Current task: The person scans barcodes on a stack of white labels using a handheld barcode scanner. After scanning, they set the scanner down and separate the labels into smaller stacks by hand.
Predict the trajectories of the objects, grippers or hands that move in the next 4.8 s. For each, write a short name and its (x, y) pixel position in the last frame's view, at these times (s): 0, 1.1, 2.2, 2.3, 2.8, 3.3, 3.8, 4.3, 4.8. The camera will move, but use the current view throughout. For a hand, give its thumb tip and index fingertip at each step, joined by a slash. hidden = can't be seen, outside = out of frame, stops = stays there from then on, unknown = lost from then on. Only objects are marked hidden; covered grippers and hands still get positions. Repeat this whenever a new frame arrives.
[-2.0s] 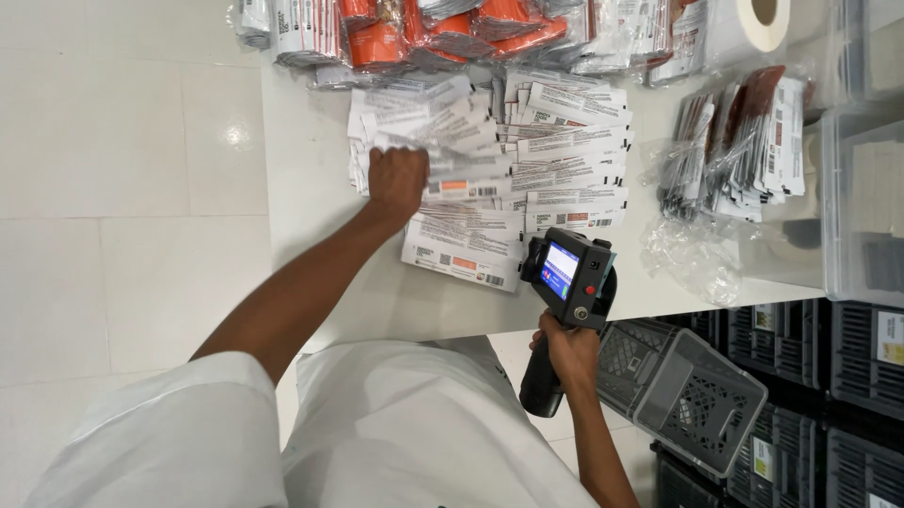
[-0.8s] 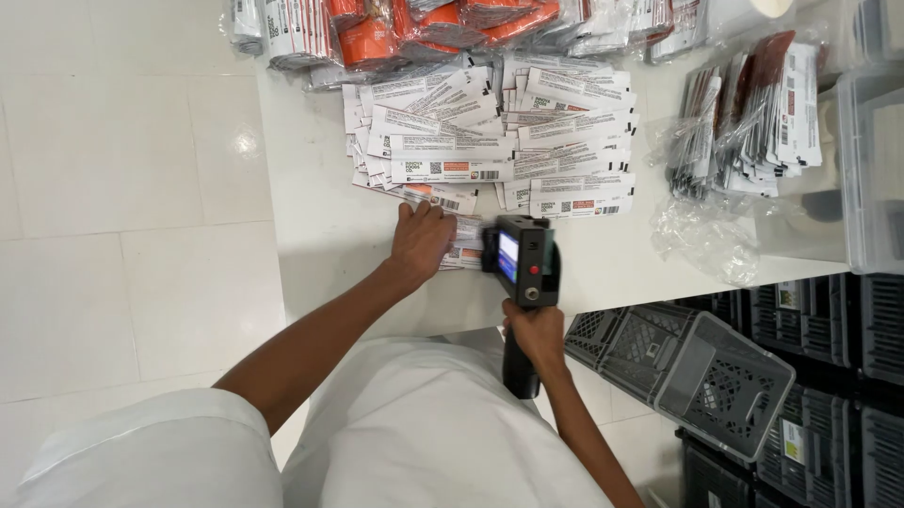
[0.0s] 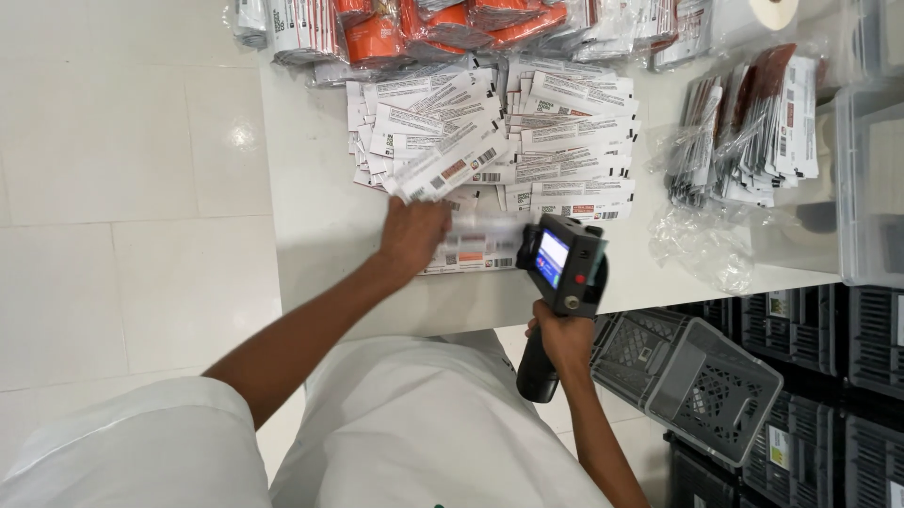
black handheld barcode scanner: (564, 272) (576, 271) (557, 273) (526, 270) (542, 275) (554, 273) (558, 271) (553, 267) (540, 267)
white barcode label: (466, 230) (433, 167) (433, 167) hidden hidden hidden hidden hidden hidden
white barcode label: hidden hidden (451, 206) (432, 186) hidden hidden hidden hidden hidden
white barcode label: hidden hidden (461, 250) (461, 250) (451, 193) hidden hidden hidden hidden
white barcode label: hidden hidden hidden hidden (462, 250) (455, 201) (442, 179) hidden hidden
white barcode label: hidden hidden hidden hidden hidden (462, 249) (460, 218) (430, 170) hidden
white barcode label: hidden hidden hidden hidden hidden hidden (464, 252) (463, 241) (438, 179)
left hand: (440, 236)/(439, 230) (435, 257)/(435, 246) (422, 214)/(423, 198) (438, 233)/(437, 211) (423, 212)/(424, 196) (421, 207)/(424, 194) (431, 227)/(434, 218) (434, 240)/(440, 227) (434, 255)/(439, 242)
right hand: (538, 307)/(530, 319) (547, 311)/(545, 313) (531, 313)/(527, 326) (506, 311)/(506, 325) (519, 310)/(517, 324) (527, 312)/(525, 322) (530, 310)/(527, 325) (528, 307)/(528, 323) (520, 306)/(520, 320)

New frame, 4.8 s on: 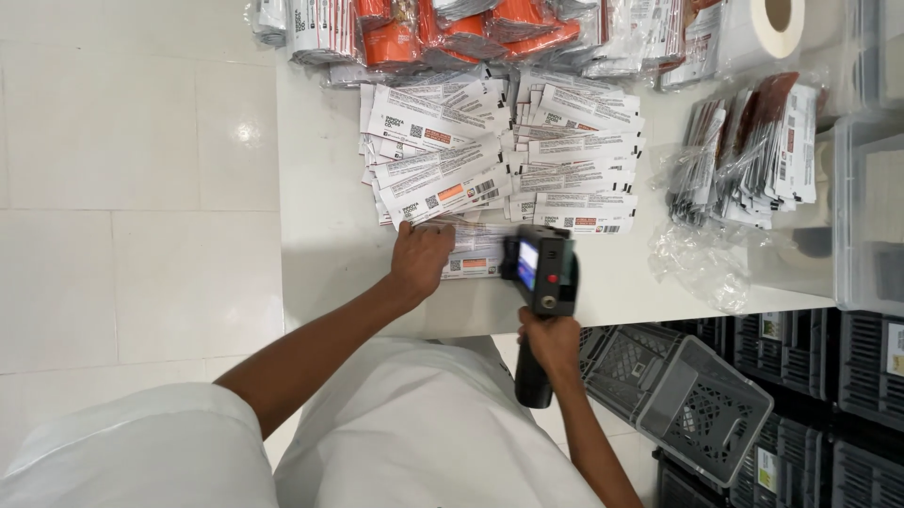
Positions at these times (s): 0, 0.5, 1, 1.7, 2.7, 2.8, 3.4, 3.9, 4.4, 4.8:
black handheld barcode scanner: (542, 277) (528, 275) (515, 274) (548, 273) (558, 275) (544, 275) (548, 275) (557, 275) (556, 274) (521, 271)
white barcode label: (466, 240) (444, 178) hidden hidden hidden hidden hidden hidden hidden hidden
white barcode label: hidden (465, 251) (452, 196) hidden hidden hidden hidden hidden hidden hidden
white barcode label: hidden hidden hidden hidden (458, 225) (452, 201) hidden hidden hidden hidden
white barcode label: hidden hidden hidden hidden hidden (460, 251) (455, 199) hidden hidden hidden
white barcode label: hidden hidden hidden hidden hidden hidden (460, 252) (457, 214) (441, 184) hidden
white barcode label: hidden hidden hidden hidden hidden hidden hidden (463, 257) (461, 240) (445, 190)
left hand: (436, 259)/(443, 247) (438, 243)/(445, 232) (436, 256)/(439, 235) (435, 256)/(441, 246) (431, 233)/(429, 223) (417, 208)/(424, 188) (422, 208)/(423, 189) (426, 219)/(426, 208) (436, 240)/(439, 235) (433, 250)/(437, 242)
right hand: (521, 314)/(519, 328) (509, 314)/(511, 329) (499, 314)/(500, 326) (526, 313)/(526, 329) (531, 314)/(529, 327) (521, 314)/(520, 327) (524, 315)/(521, 331) (531, 315)/(527, 330) (532, 313)/(529, 327) (506, 312)/(508, 325)

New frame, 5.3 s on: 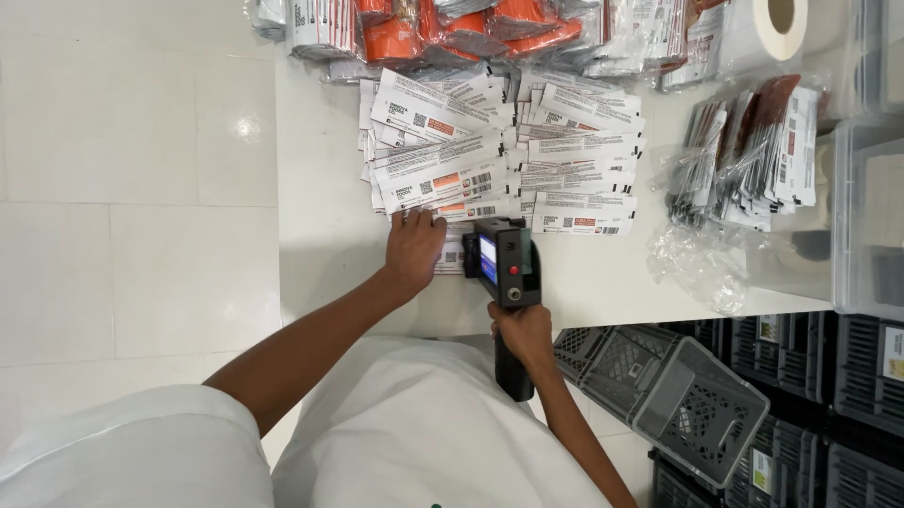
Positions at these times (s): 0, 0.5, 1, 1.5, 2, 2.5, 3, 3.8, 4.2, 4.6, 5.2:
black handheld barcode scanner: (506, 270) (511, 270) (527, 269) (570, 273) (523, 267) (507, 268) (521, 270) (531, 269) (510, 271) (532, 270) (511, 271)
white barcode label: (453, 251) (444, 188) hidden hidden hidden hidden hidden hidden hidden hidden hidden
white barcode label: hidden hidden (448, 196) (448, 168) (431, 125) stops
left hand: (432, 250)/(435, 230) (436, 243)/(440, 235) (442, 240)/(447, 222) (435, 205)/(435, 205) (434, 244)/(442, 233) (433, 242)/(441, 230) (441, 238)/(448, 222) (433, 252)/(437, 242) (432, 248)/(439, 234) (436, 237)/(438, 210) (434, 255)/(437, 233)
right hand: (493, 311)/(495, 323) (493, 312)/(496, 326) (506, 309)/(505, 324) (540, 315)/(537, 328) (506, 307)/(508, 322) (495, 311)/(495, 323) (502, 314)/(502, 326) (514, 311)/(515, 324) (497, 312)/(499, 325) (514, 313)/(513, 327) (495, 312)/(497, 328)

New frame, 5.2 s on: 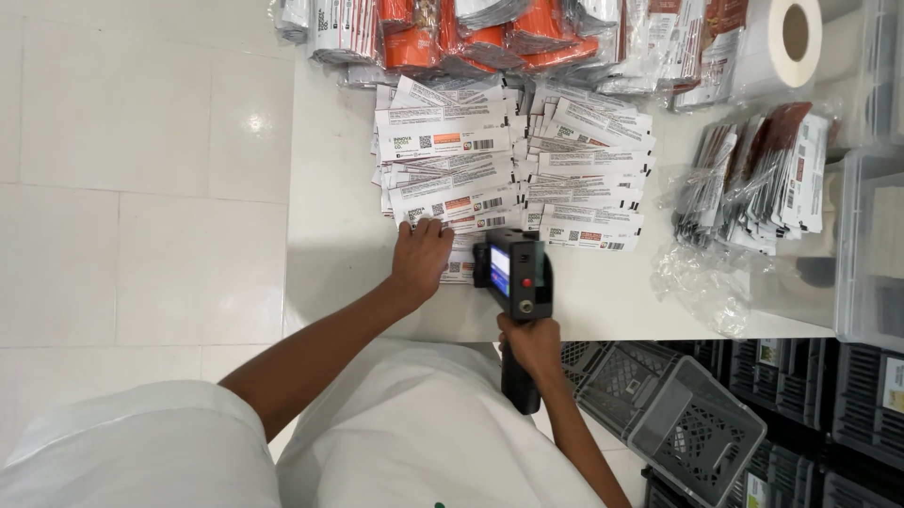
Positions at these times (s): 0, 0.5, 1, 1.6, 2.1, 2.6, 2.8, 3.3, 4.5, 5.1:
black handheld barcode scanner: (516, 281) (565, 292) (551, 287) (520, 283) (540, 281) (520, 284) (563, 286) (576, 293) (520, 282) (520, 279)
white barcode label: (452, 200) (457, 169) (456, 149) stops
white barcode label: hidden hidden hidden (463, 259) (464, 246) (454, 183) (454, 183) (454, 183) hidden hidden
left hand: (439, 260)/(443, 239) (442, 209)/(440, 205) (450, 253)/(460, 235) (454, 264)/(453, 245) (436, 253)/(442, 242) (442, 266)/(445, 252) (440, 262)/(444, 255) (436, 240)/(434, 236) (434, 256)/(439, 245) (437, 255)/(441, 244)
right hand: (497, 321)/(498, 337) (538, 329)/(536, 339) (524, 325)/(522, 334) (503, 323)/(503, 337) (518, 320)/(519, 334) (502, 324)/(504, 338) (536, 327)/(535, 340) (542, 330)/(540, 339) (503, 324)/(505, 337) (506, 322)/(509, 332)

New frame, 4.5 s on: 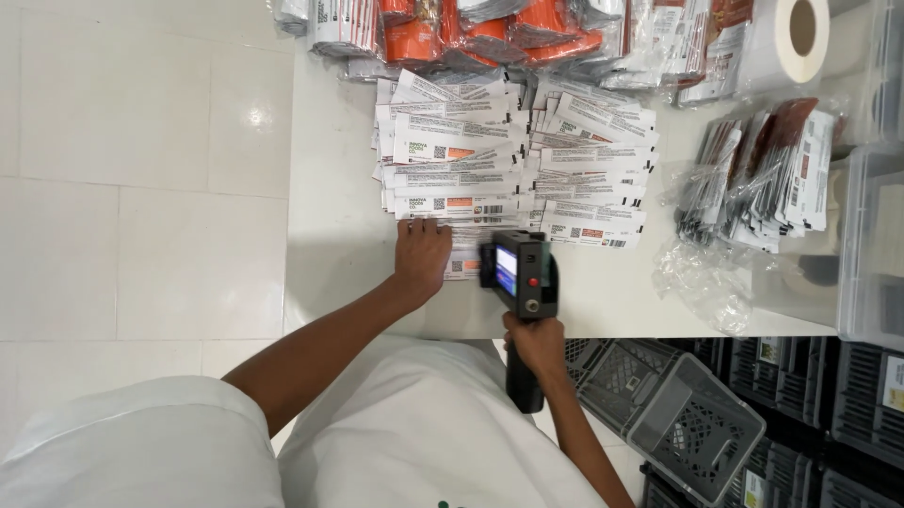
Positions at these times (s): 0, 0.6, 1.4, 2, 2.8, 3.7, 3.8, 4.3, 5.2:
black handheld barcode scanner: (521, 279) (521, 276) (568, 277) (565, 274) (515, 275) (575, 275) (560, 274) (574, 276) (515, 274)
white barcode label: hidden hidden hidden hidden hidden (467, 246) (460, 201) (457, 196) hidden
white barcode label: hidden hidden hidden hidden hidden hidden (467, 256) (467, 239) (443, 174)
left hand: (434, 252)/(440, 241) (437, 251)/(442, 240) (437, 238)/(440, 228) (434, 217)/(440, 206) (445, 260)/(445, 241) (447, 248)/(447, 242) (437, 221)/(438, 199) (440, 235)/(441, 234) (448, 265)/(447, 242)
right hand: (504, 322)/(506, 334) (506, 319)/(509, 329) (538, 317)/(536, 330) (537, 315)/(537, 329) (503, 319)/(508, 329) (542, 314)/(544, 327) (533, 315)/(535, 330) (538, 315)/(546, 326) (505, 315)/(510, 325)

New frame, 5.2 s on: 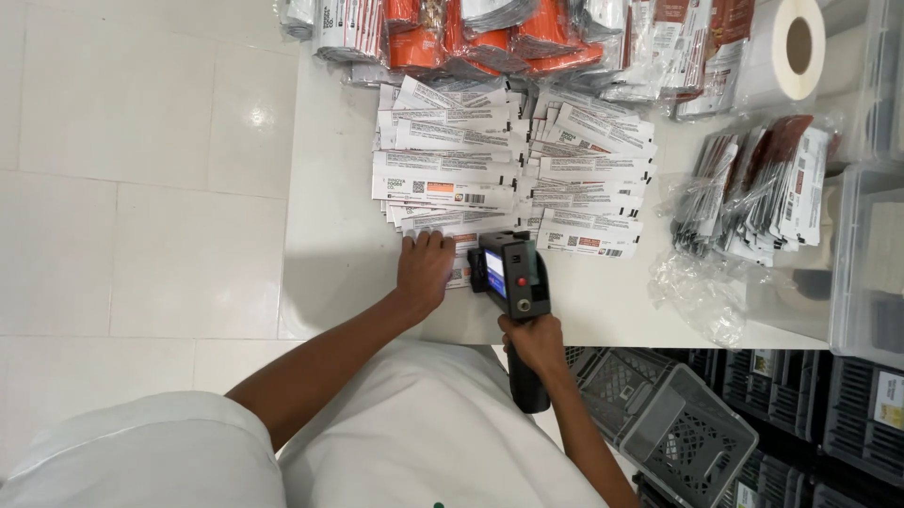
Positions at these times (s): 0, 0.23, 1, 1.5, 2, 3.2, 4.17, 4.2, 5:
black handheld barcode scanner: (511, 282) (559, 282) (582, 300) (563, 311) (561, 310) (552, 299) (509, 290) (509, 289) (555, 290)
white barcode label: (442, 181) (442, 181) (445, 136) stops
white barcode label: (460, 262) (463, 240) (474, 193) (474, 193) (474, 193) hidden hidden hidden hidden
left hand: (445, 271)/(445, 248) (444, 272)/(444, 265) (446, 184)/(446, 179) (473, 285)/(487, 250) (452, 274)/(450, 270) (444, 276)/(446, 270) (443, 277)/(446, 250) (440, 277)/(443, 251) (446, 274)/(448, 267)
right hand: (501, 322)/(505, 333) (536, 322)/(540, 331) (553, 341)/(553, 342) (535, 350)/(533, 355) (529, 347)/(530, 360) (528, 340)/(531, 347) (498, 334)/(503, 345) (497, 334)/(502, 344) (532, 330)/(534, 335)

